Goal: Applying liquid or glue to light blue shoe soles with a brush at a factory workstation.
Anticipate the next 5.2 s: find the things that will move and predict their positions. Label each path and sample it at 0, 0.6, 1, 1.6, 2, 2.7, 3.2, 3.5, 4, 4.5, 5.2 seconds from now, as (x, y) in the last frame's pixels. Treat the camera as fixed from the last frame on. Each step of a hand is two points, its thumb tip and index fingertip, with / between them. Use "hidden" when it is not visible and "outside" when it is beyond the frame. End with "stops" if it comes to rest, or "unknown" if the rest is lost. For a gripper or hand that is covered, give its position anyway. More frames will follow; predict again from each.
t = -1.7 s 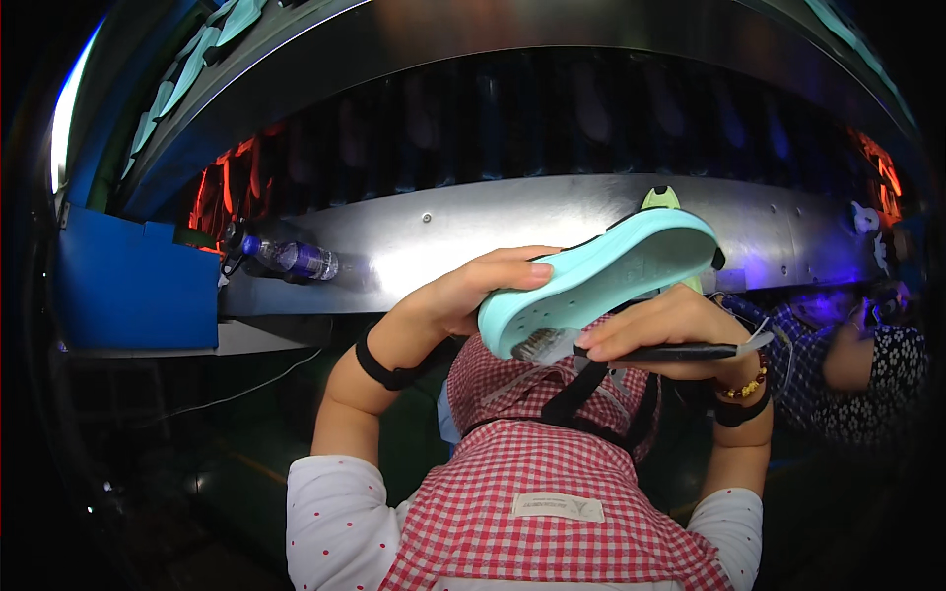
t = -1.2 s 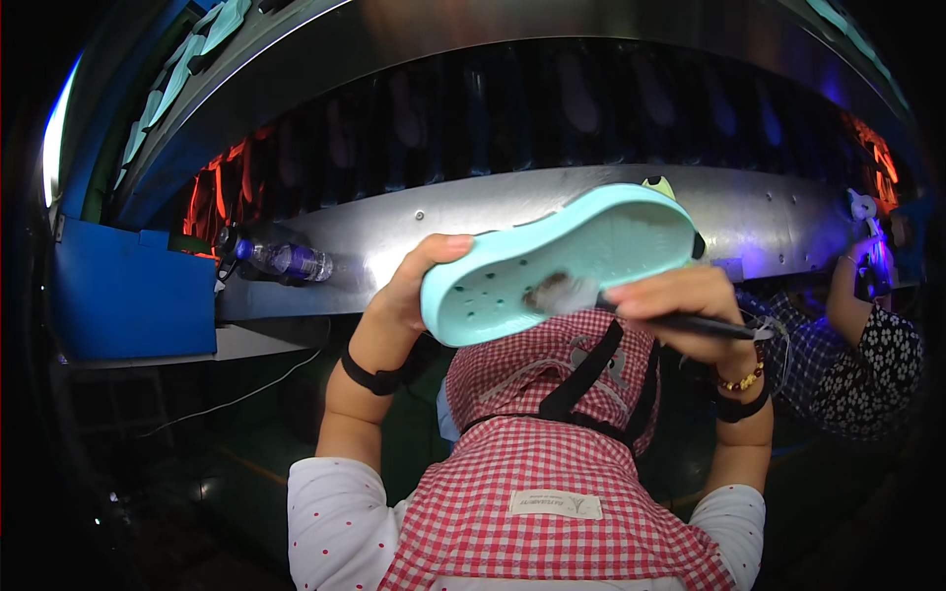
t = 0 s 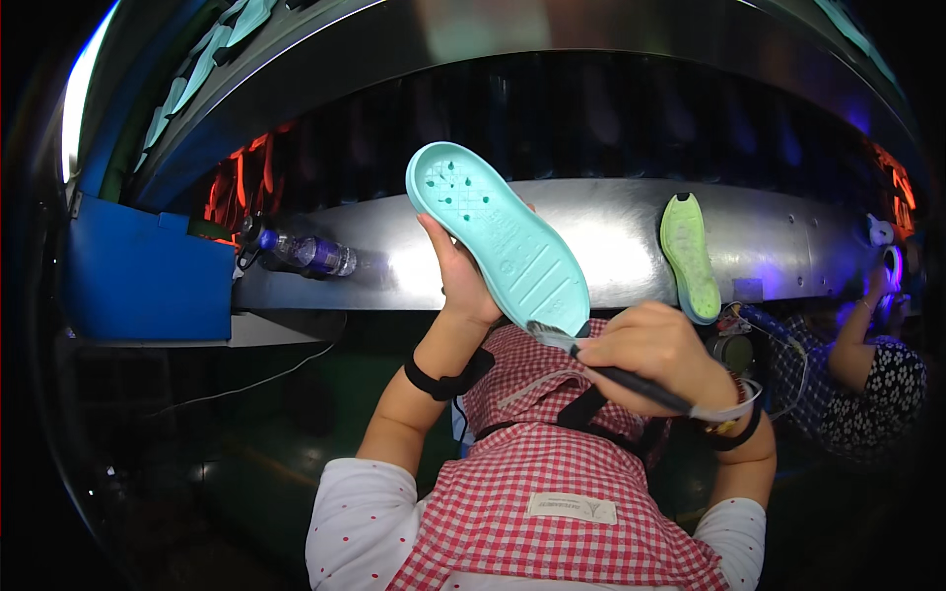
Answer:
light blue shoe sole: (500, 241) (503, 226) (483, 216) (544, 179) (564, 182) (617, 269) (600, 244) (634, 235) (642, 232) (647, 231) (616, 235)
black-handled glue brush with tube: (618, 372) (631, 351) (636, 324) (620, 308) (630, 353) (669, 315) (678, 301) (662, 272) (670, 254) (674, 252) (698, 229)
left hand: (416, 217)/(506, 185) (410, 208)/(512, 164) (385, 204)/(493, 148) (467, 228)/(533, 196) (466, 206)/(544, 181) (581, 246)/(601, 257) (556, 228)/(579, 236) (595, 239)/(611, 226) (607, 244)/(619, 225) (604, 248)/(615, 227) (580, 253)/(592, 230)
right hand: (602, 364)/(594, 349) (612, 366)/(599, 345) (631, 346)/(622, 322) (610, 324)/(598, 299) (619, 371)/(607, 349) (667, 321)/(645, 314) (677, 318)/(660, 294) (636, 282)/(626, 275) (644, 260)/(638, 262) (650, 255)/(640, 259) (686, 220)/(678, 222)

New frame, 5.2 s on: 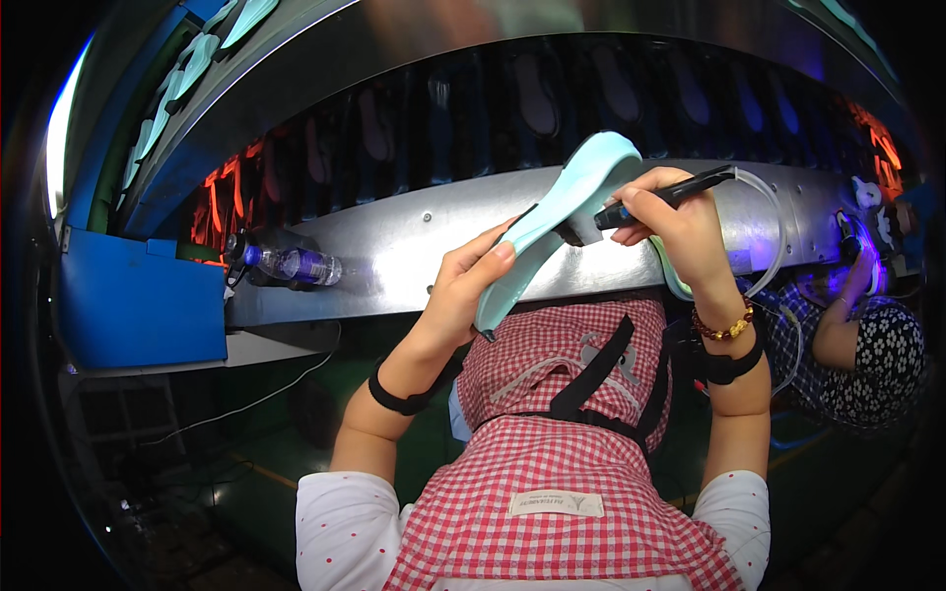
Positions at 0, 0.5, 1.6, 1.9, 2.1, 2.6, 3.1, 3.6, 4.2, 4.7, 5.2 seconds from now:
light blue shoe sole: (554, 222) (532, 219) (530, 208) (541, 219) (535, 220) (527, 198) (520, 197) (519, 189) (558, 202) (556, 192) (519, 192)
black-handled glue brush with tube: (645, 204) (616, 254) (599, 286) (651, 188) (601, 225) (540, 307) (536, 319) (524, 334) (573, 286) (571, 280) (553, 297)
left hand: (512, 247)/(530, 219) (457, 224)/(517, 219) (453, 223)/(511, 210) (470, 223)/(532, 214) (478, 223)/(532, 212) (469, 205)/(518, 195) (456, 206)/(512, 192) (441, 211)/(503, 188) (464, 220)/(516, 202) (482, 213)/(525, 189) (450, 214)/(500, 195)
right hand: (628, 195)/(620, 199) (610, 253)/(593, 238) (587, 302)/(575, 274) (642, 193)/(635, 165) (590, 231)/(593, 201) (539, 321)/(535, 294) (532, 336)/(528, 306) (534, 355)/(520, 330) (557, 298)/(544, 277) (551, 279)/(546, 260) (553, 316)/(542, 296)

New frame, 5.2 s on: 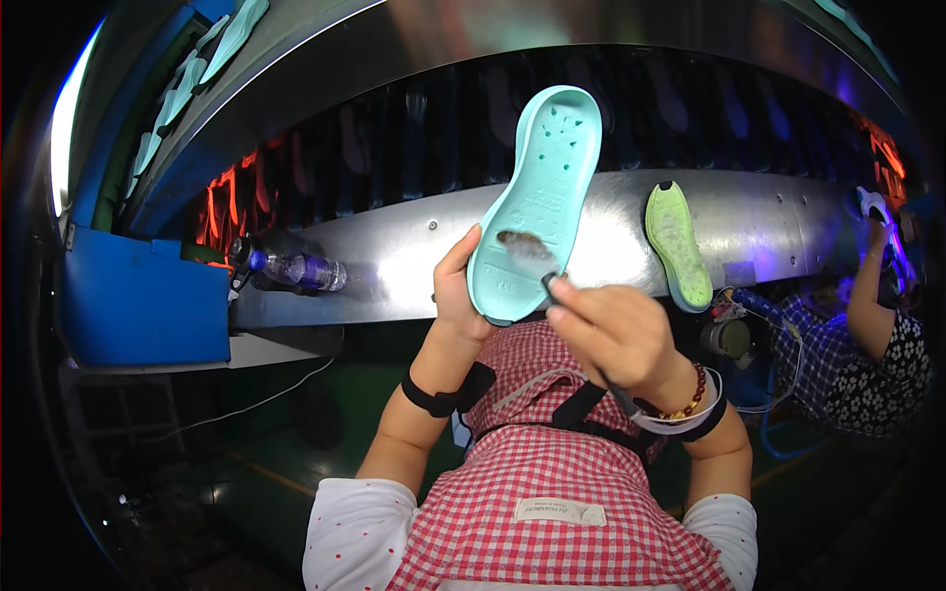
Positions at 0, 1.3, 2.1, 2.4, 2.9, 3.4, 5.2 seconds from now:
light blue shoe sole: (537, 207) outside outside outside outside hidden hidden
light blue shoe sole: hidden hidden hidden hidden (630, 113) (592, 285) (486, 218)
black-handled glue brush with tube: (573, 313) (780, 309) (775, 357) (789, 359) (788, 312) (655, 234) (655, 339)
right hand: (573, 331)/(564, 312) (794, 327)/(789, 293) (772, 366)/(781, 339) (787, 366)/(792, 341) (796, 319)/(800, 290) (650, 237)/(645, 218) (647, 342)/(642, 323)

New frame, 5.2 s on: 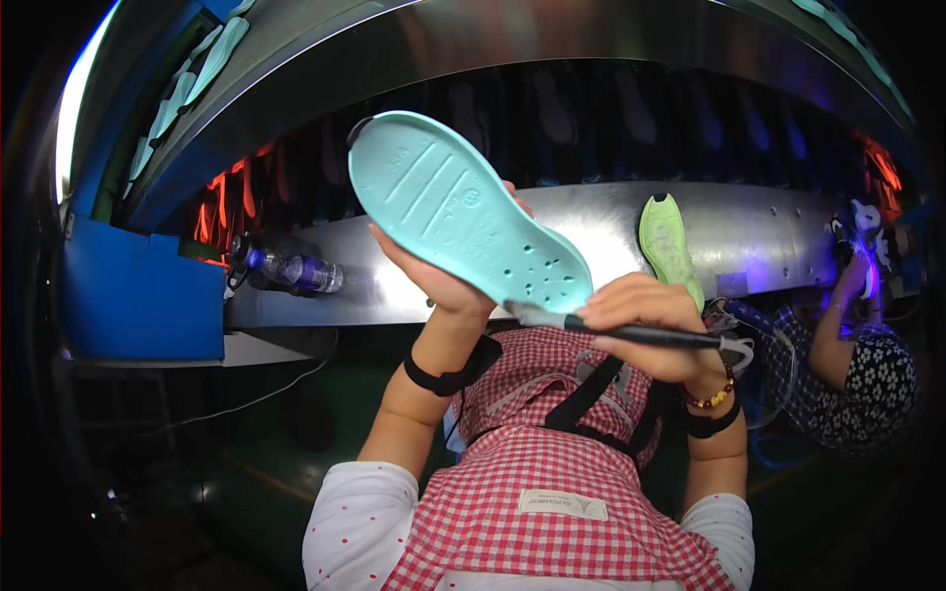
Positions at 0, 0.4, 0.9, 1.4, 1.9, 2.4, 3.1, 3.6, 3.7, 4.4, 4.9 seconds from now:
light blue shoe sole: (467, 219) (469, 203) (574, 186) (577, 280) (566, 261) (550, 294) (509, 258) (484, 224) (476, 212) (521, 172) (548, 178)
black-handled glue brush with tube: (618, 329) (625, 292) (626, 308) (611, 351) (633, 309) (626, 275) (609, 345) (620, 341) (625, 310) (592, 323) (609, 340)
left hand: (374, 223)/(468, 161) (365, 203)/(475, 140) (478, 220)/(542, 205) (528, 267)/(563, 277) (490, 240)/(537, 253) (482, 222)/(570, 219) (421, 223)/(506, 192) (385, 193)/(474, 147) (374, 183)/(468, 134) (448, 219)/(524, 185) (471, 198)/(540, 180)
right hand: (611, 333)/(605, 314) (622, 306)/(613, 280) (613, 329)/(605, 299) (605, 368)/(587, 353) (630, 327)/(622, 313) (607, 286)/(606, 261) (593, 341)/(582, 319) (606, 351)/(598, 333) (625, 334)/(618, 308) (587, 331)/(574, 307) (600, 364)/(588, 340)

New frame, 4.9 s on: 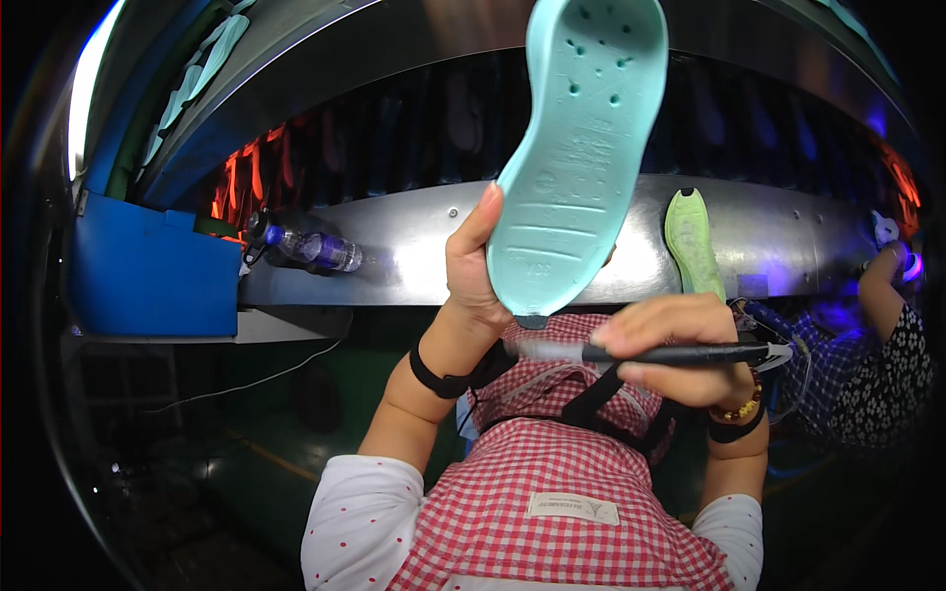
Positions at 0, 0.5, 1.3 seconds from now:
light blue shoe sole: (578, 160) (636, 262) (602, 222)
black-handled glue brush with tube: (641, 352) (661, 327) (686, 292)
left hand: (486, 180)/(568, 161) (601, 229)/(624, 246) (555, 202)/(585, 215)
right hand: (629, 377)/(619, 352) (656, 341)/(644, 331) (681, 316)/(664, 288)

